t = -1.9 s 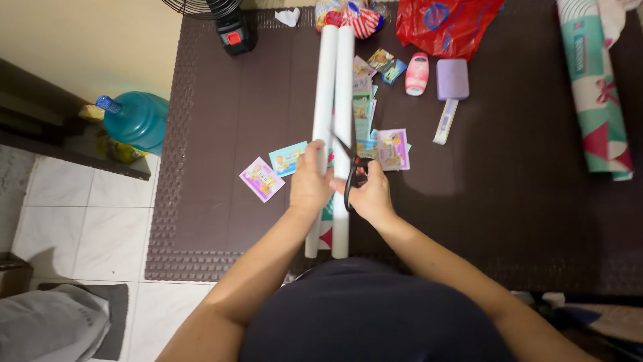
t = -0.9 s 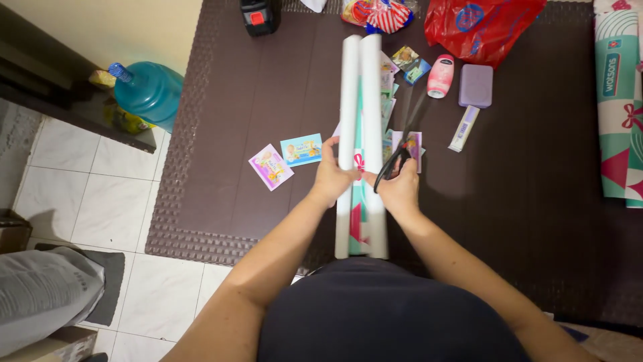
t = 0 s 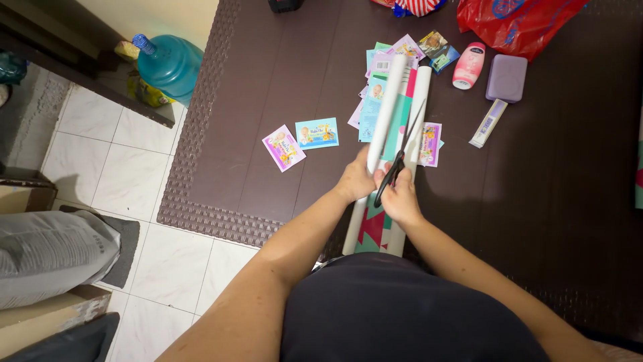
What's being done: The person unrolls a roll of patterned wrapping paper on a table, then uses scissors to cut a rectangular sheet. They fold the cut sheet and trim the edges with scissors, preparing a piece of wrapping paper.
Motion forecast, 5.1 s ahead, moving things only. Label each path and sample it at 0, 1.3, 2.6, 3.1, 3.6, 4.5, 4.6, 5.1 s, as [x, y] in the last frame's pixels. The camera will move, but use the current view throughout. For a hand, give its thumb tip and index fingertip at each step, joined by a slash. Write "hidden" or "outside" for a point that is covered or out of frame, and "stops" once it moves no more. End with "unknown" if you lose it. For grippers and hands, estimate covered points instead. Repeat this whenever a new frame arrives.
black-handled scissors: [400, 156] [391, 162] [527, 183] stops
patterned wrapping paper sheet: [390, 156] [379, 169] [377, 135] [396, 120] [401, 125] [395, 124] [396, 122] [390, 139]
left hand: [384, 174]/[373, 140] [329, 197]/[328, 165] [344, 175]/[354, 141] [371, 157]/[392, 123] [348, 146]/[358, 110] [368, 146]/[378, 108] [370, 145]/[379, 107] [360, 133]/[357, 106]
right hand: [378, 172]/[392, 169] [382, 175]/[395, 167] [413, 158]/[431, 135] [392, 93]/[423, 73] [422, 113]/[455, 65] [395, 111]/[426, 68] [400, 105]/[414, 69] [412, 113]/[434, 87]

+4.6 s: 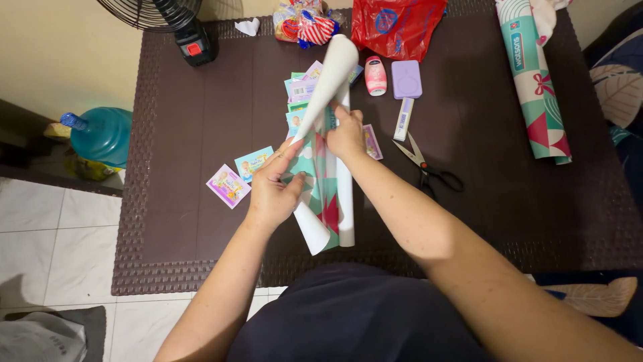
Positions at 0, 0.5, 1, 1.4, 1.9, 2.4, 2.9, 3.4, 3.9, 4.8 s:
patterned wrapping paper sheet: [325, 149] [324, 165] [317, 153] [314, 152] [314, 163] [304, 169] [312, 115] [333, 183] [324, 185] [327, 189]
left hand: [302, 176]/[301, 141] [291, 167]/[282, 143] [249, 196]/[267, 161] [243, 151]/[239, 140] [223, 144]/[229, 156] [196, 144]/[204, 159] [201, 112]/[202, 106] [224, 212]/[239, 197] [226, 215]/[245, 208] [236, 204]/[229, 183]
right hand: [329, 133]/[333, 100] [342, 138]/[354, 111] [335, 118]/[358, 101] [343, 125]/[365, 93] [376, 129]/[372, 110] [381, 131]/[402, 98] [424, 70]/[426, 51] [411, 199]/[410, 198] [405, 185]/[398, 177] [402, 179]/[398, 174]

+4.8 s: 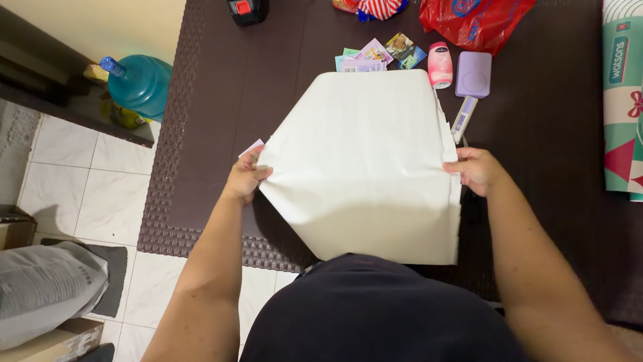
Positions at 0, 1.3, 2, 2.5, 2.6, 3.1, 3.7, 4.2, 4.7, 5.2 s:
patterned wrapping paper sheet: [364, 166] [376, 208] [365, 189] [362, 185] [361, 185] [364, 188] [365, 206] stops
left hand: [270, 170]/[264, 148] [281, 211]/[288, 200] [280, 194]/[259, 163] [279, 203]/[263, 169] [279, 212]/[262, 171] [374, 212]/[373, 169] [367, 232]/[363, 174] [333, 198]/[301, 161] [304, 210]/[278, 169] [282, 257]/[287, 201]
right hand: [446, 165]/[442, 159] [470, 170]/[460, 179] [456, 179]/[452, 160] [443, 177]/[443, 159] [442, 175]/[442, 157] [442, 178]/[445, 160] [357, 196]/[364, 169] [409, 178]/[430, 160] [414, 178]/[446, 161] [414, 177]/[445, 160]

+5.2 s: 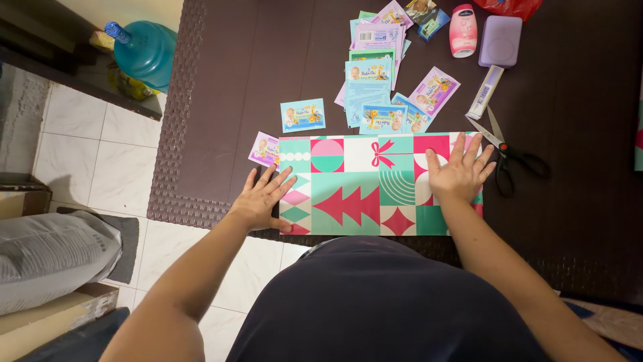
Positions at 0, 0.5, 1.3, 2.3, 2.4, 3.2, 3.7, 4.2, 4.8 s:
black-handled scissors: [503, 149] [503, 149] [503, 149] [512, 148] [509, 155] [461, 235] [442, 220] [422, 184] [432, 177]
patterned wrapping paper sheet: [377, 184] [375, 178] [353, 155] [321, 137] [321, 137] [320, 137] [315, 118] [311, 99] [315, 93]
left hand: [289, 234]/[294, 177] [364, 196]/[344, 161] [314, 154]/[295, 133] [327, 169]/[300, 124] [333, 169]/[319, 135] [363, 187]/[327, 144] [359, 163]/[320, 124] [354, 145]/[316, 106] [352, 139]/[320, 96]
right hand: [428, 152]/[463, 134] [383, 168]/[400, 145] [408, 180]/[442, 162] [513, 178]/[536, 156] [512, 182]/[536, 166] [479, 251]/[467, 254] [486, 217]/[450, 242] [460, 190]/[422, 220] [477, 185]/[429, 203]

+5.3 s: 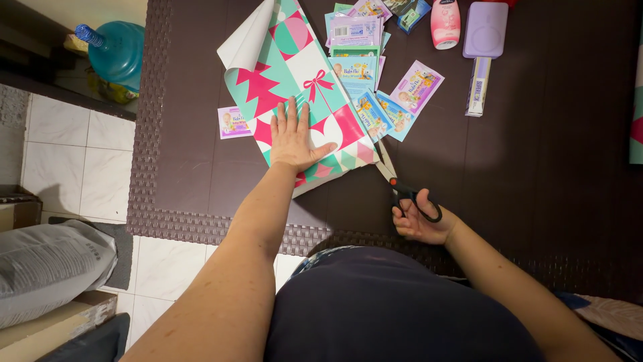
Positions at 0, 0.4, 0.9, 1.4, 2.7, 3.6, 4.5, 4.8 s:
black-handled scissors: [394, 182] [391, 179] [391, 180] [388, 178] [372, 162] [357, 146] [334, 116] [329, 104]
patterned wrapping paper sheet: [295, 99] [297, 95] [296, 94] [289, 97] [285, 110] stops
left hand: [337, 148]/[303, 104] [336, 148]/[302, 103] [336, 148]/[301, 104] [335, 151]/[323, 117] [349, 179]/[322, 130] [345, 187]/[320, 136] [341, 189]/[320, 136] [339, 190]/[320, 136]
right hand: [426, 190]/[399, 216] [421, 187]/[397, 212] [418, 189]/[397, 213] [403, 190]/[399, 213] [383, 172]/[385, 195] [368, 154]/[369, 178] [344, 126]/[349, 150] [338, 113]/[343, 138]

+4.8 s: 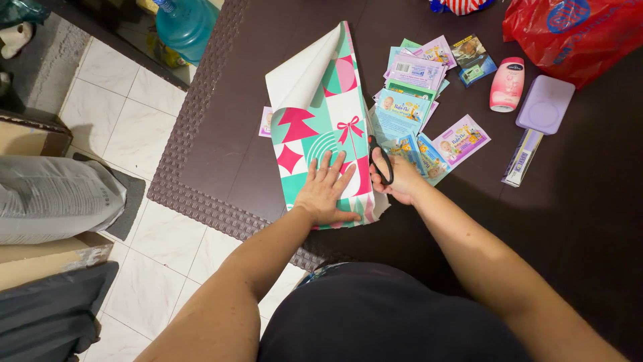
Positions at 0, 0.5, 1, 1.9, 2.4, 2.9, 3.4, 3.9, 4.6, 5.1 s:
black-handled scissors: [372, 140] [365, 123] [361, 106] [362, 69] [367, 56] [376, 77] [390, 173] [374, 201] [465, 135] [374, 137]
patterned wrapping paper sheet: [323, 131] [321, 133] [320, 135] [325, 136] [324, 135] [329, 138] [335, 145] [346, 158] [312, 109] [355, 138]
white-backed piece of wrapping paper: hidden hidden hidden hidden hidden [326, 71] [326, 71] [337, 97] [374, 95] [404, 74]
left hand: [357, 221]/[352, 164] [355, 223]/[351, 166] [353, 224]/[349, 168] [350, 226]/[351, 171] [350, 227]/[351, 171] [354, 219]/[354, 165] [347, 163]/[341, 124] [331, 146]/[339, 102] [299, 129]/[280, 99] [347, 156]/[327, 125]
right hand: [377, 148]/[374, 172] [368, 130]/[367, 154] [363, 114]/[364, 139] [361, 71]/[360, 100] [365, 59]/[368, 88] [366, 98]/[364, 112] [378, 196]/[393, 180] [384, 207]/[388, 189] [469, 134]/[479, 137] [361, 157]/[363, 149]

